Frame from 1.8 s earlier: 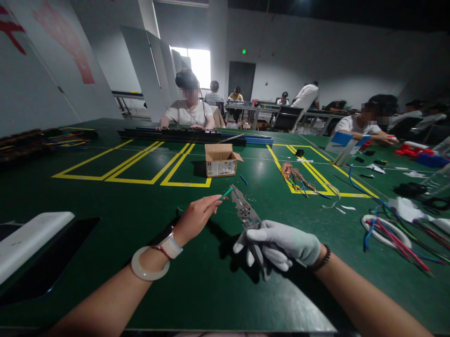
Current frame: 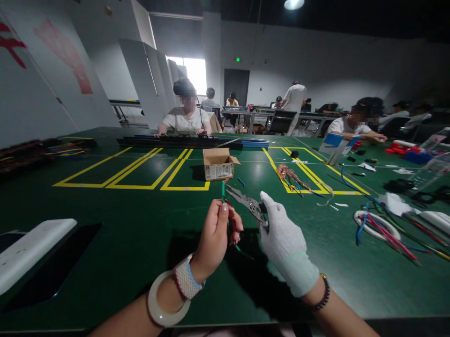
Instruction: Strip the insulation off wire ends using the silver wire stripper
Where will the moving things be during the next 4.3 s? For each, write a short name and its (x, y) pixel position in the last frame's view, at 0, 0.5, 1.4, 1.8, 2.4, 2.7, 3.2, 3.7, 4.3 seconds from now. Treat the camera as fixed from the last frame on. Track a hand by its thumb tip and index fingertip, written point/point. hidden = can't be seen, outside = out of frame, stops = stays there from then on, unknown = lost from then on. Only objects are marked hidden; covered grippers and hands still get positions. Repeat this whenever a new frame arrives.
silver wire stripper: (252, 208) (250, 210) (252, 210) (251, 213) (254, 215) (253, 212) (254, 203) (267, 185) (270, 195)
green insulated wire: (228, 225) (234, 234) (243, 237) (239, 235) (231, 234) (223, 228) (226, 206) (215, 177) (222, 208)
left hand: (229, 203)/(232, 213) (234, 211)/(235, 219) (243, 218)/(245, 228) (240, 215)/(241, 232) (235, 214)/(234, 231) (228, 204)/(226, 220) (230, 187)/(229, 200) (216, 179)/(219, 181) (226, 209)/(232, 209)
right hand: (266, 221)/(264, 194) (264, 225)/(261, 198) (265, 224)/(259, 201) (255, 227)/(247, 215) (249, 231)/(249, 235) (253, 230)/(244, 235) (252, 222)/(240, 223) (264, 196)/(257, 186) (268, 201)/(267, 187)

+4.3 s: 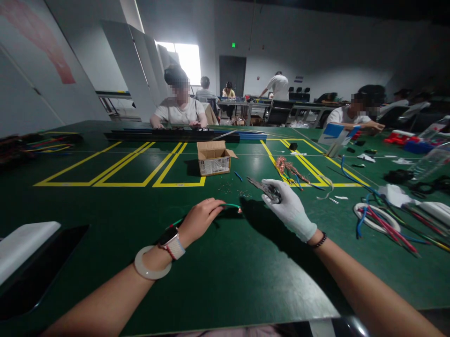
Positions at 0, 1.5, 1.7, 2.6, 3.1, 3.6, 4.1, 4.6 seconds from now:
silver wire stripper: (268, 191) (253, 211) (253, 211) (255, 214) (256, 210) (256, 204) stops
green insulated wire: (217, 206) (218, 209) (218, 209) (205, 212) (206, 210) (209, 209) (209, 210) (222, 211)
left hand: (222, 207)/(228, 206) (222, 211)/(227, 209) (221, 211)/(227, 209) (223, 216)/(230, 212) stops
right hand: (267, 197)/(265, 182) (261, 212)/(251, 187) (261, 211)/(251, 190) (260, 211)/(256, 204) (263, 208)/(253, 195) (269, 203)/(257, 186) (269, 203)/(262, 194) (271, 203)/(265, 198)

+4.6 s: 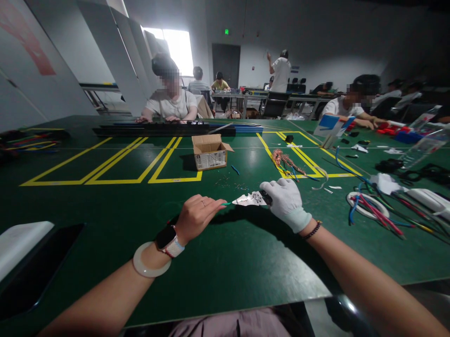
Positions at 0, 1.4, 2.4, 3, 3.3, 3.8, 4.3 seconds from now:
green insulated wire: (219, 204) (222, 203) (221, 200) (222, 200) (223, 202) (223, 200) (198, 227)
left hand: (223, 208)/(226, 203) (222, 206)/(226, 200) (221, 205)/(228, 198) (220, 206)/(229, 197) (220, 207)/(230, 200) (222, 206)/(228, 200) (226, 209)/(233, 214)
right hand: (268, 195)/(262, 190) (267, 194)/(256, 180) (266, 192)/(261, 183) (268, 192)/(257, 177) (266, 192)/(258, 181) (265, 193)/(261, 186) (268, 189)/(260, 177)

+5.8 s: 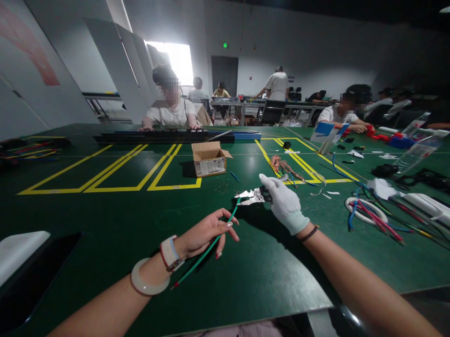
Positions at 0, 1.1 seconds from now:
silver wire stripper: (257, 195) (277, 182)
green insulated wire: (212, 245) (217, 196)
left hand: (235, 224)/(235, 223) (217, 201)/(221, 204)
right hand: (274, 195)/(260, 176) (266, 190)/(261, 181)

